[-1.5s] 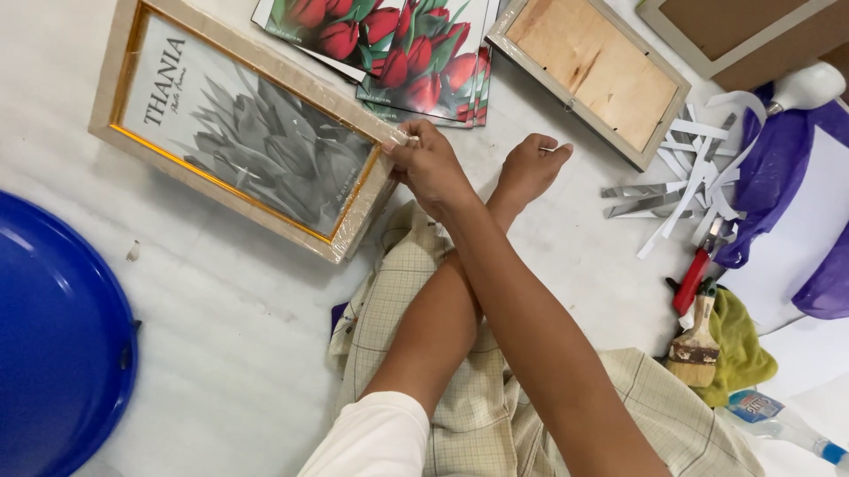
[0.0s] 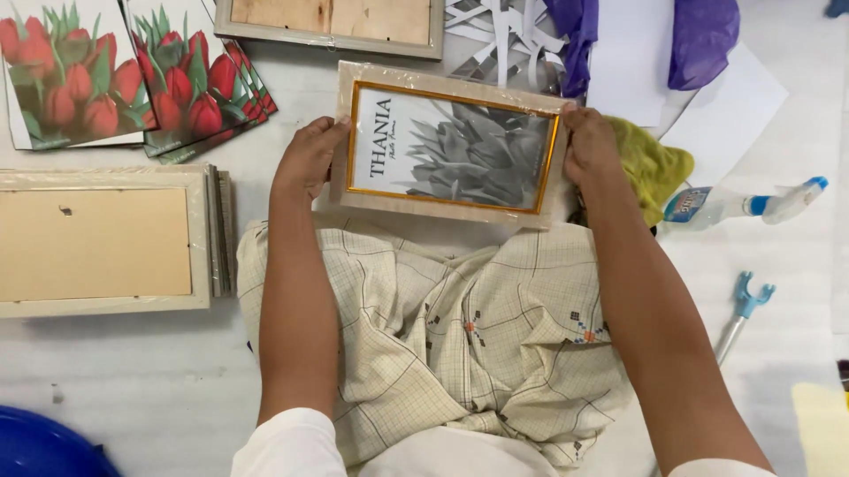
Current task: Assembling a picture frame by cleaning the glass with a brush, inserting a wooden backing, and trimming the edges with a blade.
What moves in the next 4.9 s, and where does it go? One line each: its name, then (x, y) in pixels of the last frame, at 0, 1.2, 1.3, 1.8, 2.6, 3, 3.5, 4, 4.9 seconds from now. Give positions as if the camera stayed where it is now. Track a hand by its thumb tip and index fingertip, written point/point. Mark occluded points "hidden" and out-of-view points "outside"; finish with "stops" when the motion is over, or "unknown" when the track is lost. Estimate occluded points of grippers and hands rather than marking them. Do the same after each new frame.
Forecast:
plastic-wrapped picture frame with gold trim: (452, 147) (435, 159) (434, 157) (425, 160) (429, 149) (429, 152) stops
wooden paintbrush with green-tipped handle: (601, 168) (601, 168) (601, 168) (611, 176) (466, 180) (458, 160) (552, 143) (387, 121) (561, 134)
left hand: (353, 119)/(349, 134) (354, 128)/(318, 124) (353, 126)/(316, 121) (345, 146)/(319, 145) (347, 161)/(325, 153) (346, 144)/(326, 149) (336, 148)/(323, 146) (343, 143)/(321, 142) (342, 143)/(323, 137)
right hand: (569, 104)/(566, 115) (617, 63)/(619, 64) (606, 110)/(615, 115) (595, 158)/(617, 158) (452, 173)/(454, 163) (451, 147)/(451, 139) (532, 130)/(536, 125) (379, 111)/(380, 106) (545, 135)/(547, 125)

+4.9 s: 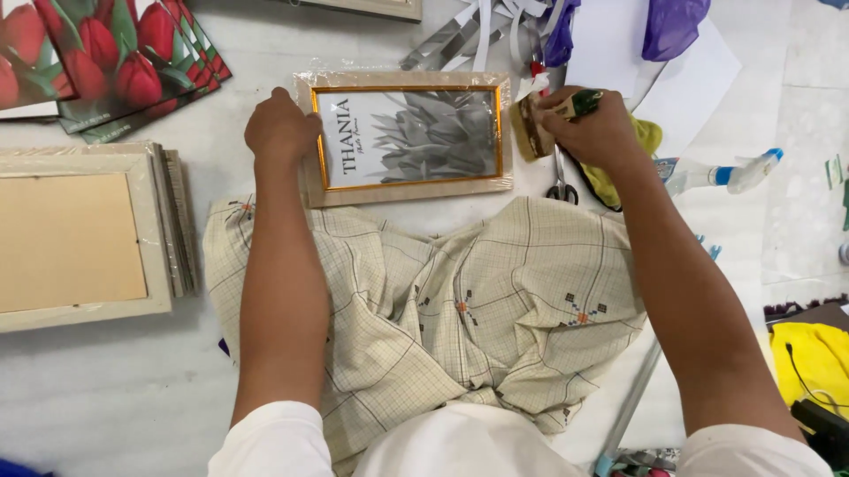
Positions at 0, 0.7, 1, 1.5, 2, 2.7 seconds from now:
plastic-wrapped picture frame with gold trim: (406, 136) (412, 138) (410, 138) (418, 138) (422, 140) (419, 125)
wooden paintbrush with green-tipped handle: (549, 117) (579, 53) (563, 55) (463, 122) (353, 70) (509, 149)
left hand: (311, 121)/(287, 113) (318, 119)/(294, 114) (317, 118)/(294, 113) (313, 118)/(298, 120) (310, 131)/(304, 133) (331, 134)/(299, 105)
right hand: (544, 126)/(545, 113) (567, 51)/(568, 49) (556, 50)/(558, 49) (470, 119)/(467, 110) (355, 64)/(357, 66) (508, 139)/(510, 139)

